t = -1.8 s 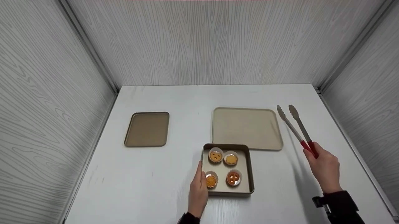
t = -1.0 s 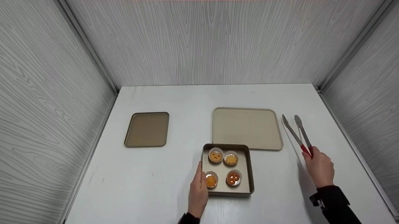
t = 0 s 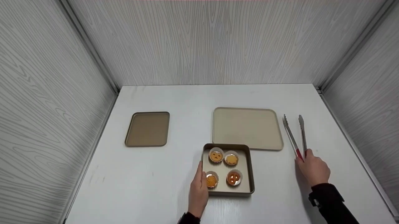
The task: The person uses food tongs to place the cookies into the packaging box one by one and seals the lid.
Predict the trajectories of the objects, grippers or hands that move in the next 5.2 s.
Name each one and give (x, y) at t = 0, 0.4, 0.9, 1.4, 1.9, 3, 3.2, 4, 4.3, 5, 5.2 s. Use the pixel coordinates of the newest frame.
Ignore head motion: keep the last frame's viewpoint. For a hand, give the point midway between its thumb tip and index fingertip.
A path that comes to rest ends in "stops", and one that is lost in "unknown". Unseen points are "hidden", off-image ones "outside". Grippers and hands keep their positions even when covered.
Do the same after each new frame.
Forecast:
left hand: (200, 163) (200, 163) (200, 163) (200, 163) (200, 163) (200, 163) (200, 163) (201, 163) (201, 163) (189, 154) (179, 149)
right hand: (299, 156) (298, 157) (297, 158) (298, 153) (297, 147) (248, 155) stops

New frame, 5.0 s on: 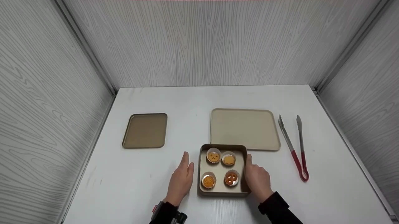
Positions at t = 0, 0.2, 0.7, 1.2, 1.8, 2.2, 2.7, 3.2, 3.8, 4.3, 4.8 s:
square gold tin lid: (145, 131) (145, 131) (145, 131) (145, 130) (146, 133) (146, 136) (147, 136) (152, 136) (161, 140) (175, 141) (185, 146)
left hand: (186, 155) (176, 150) (156, 142) (152, 143) (149, 150) (149, 151) (153, 146) (158, 137) (171, 133) (185, 133) (197, 136)

